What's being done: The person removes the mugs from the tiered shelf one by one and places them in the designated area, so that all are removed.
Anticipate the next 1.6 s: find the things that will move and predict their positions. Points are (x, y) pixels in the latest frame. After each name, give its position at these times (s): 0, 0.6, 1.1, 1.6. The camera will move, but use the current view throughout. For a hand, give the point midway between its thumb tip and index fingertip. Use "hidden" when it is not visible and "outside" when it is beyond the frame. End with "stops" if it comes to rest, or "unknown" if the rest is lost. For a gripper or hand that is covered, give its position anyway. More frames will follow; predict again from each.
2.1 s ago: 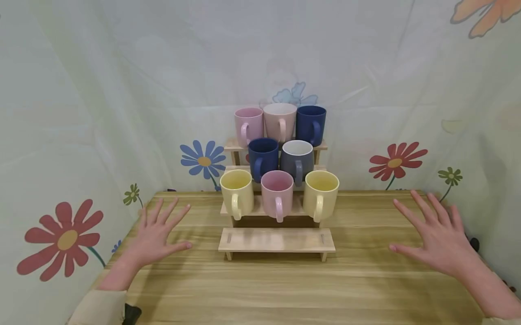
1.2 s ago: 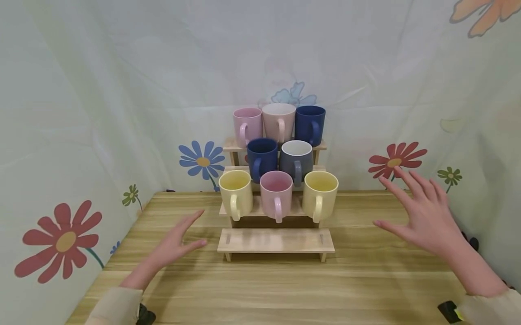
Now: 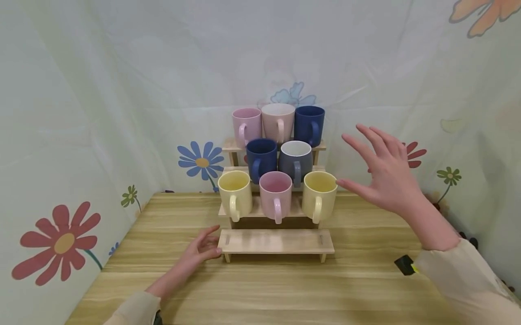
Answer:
right hand: (334, 160) (308, 139) (278, 127) (253, 124)

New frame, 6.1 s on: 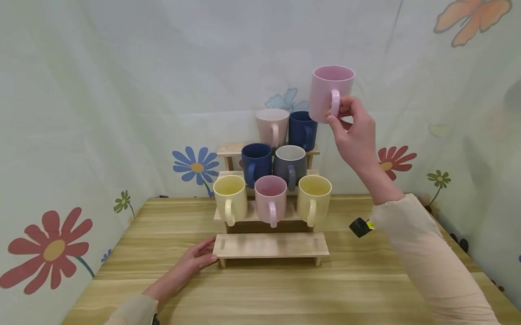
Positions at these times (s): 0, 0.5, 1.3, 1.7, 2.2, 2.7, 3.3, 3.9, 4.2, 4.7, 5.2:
pink mug: (331, 94) (351, 117) (353, 152) (352, 170) (346, 182) (341, 192) (339, 197) (341, 198) (342, 198) (341, 197) (340, 195)
right hand: (323, 111) (347, 134) (353, 167) (348, 183) (343, 195) (338, 200) (337, 204) (337, 204) (337, 205) (336, 202) (335, 199)

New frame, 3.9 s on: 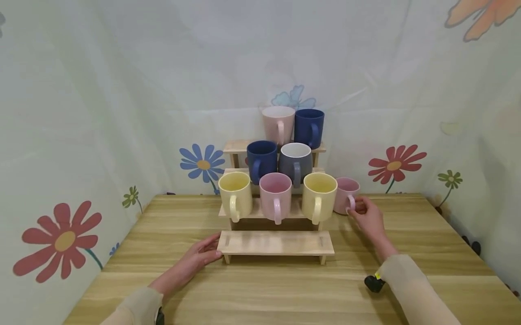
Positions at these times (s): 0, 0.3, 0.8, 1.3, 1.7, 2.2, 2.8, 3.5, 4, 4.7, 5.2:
right hand: (343, 203) (343, 204) (343, 201) (341, 199) (341, 199) (342, 197) (355, 167) (347, 135) (326, 123) (293, 120) (284, 120)

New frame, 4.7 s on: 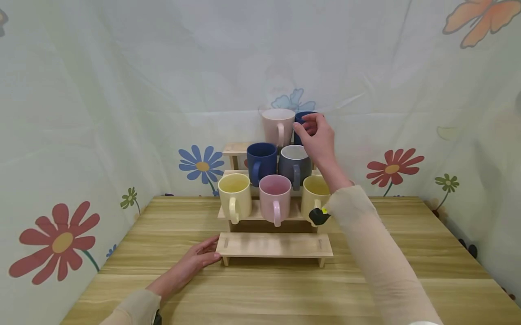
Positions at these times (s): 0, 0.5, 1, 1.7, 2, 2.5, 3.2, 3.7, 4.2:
pale peach mug with white interior: (278, 127) (278, 127) (278, 127) (278, 127) (278, 126) (278, 127) (278, 127) (274, 124) (281, 108)
right hand: (293, 122) (285, 122) (279, 125) (274, 130) (274, 133) (274, 134) (275, 133) (276, 129) (284, 116)

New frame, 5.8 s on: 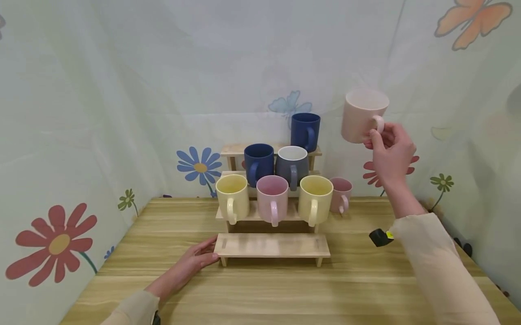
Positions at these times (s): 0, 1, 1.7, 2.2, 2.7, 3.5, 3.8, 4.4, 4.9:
pale peach mug with white interior: (364, 116) (375, 160) (370, 179) (366, 187) (365, 193) stops
right hand: (365, 128) (379, 175) (374, 191) (370, 197) stops

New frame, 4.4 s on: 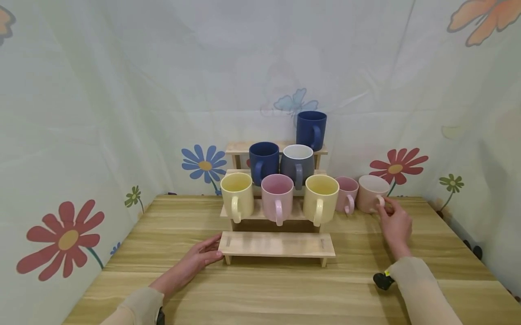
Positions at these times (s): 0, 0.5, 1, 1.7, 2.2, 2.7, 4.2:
right hand: (373, 199) (373, 199) (375, 188) (362, 156) (335, 139) (312, 139) (309, 138)

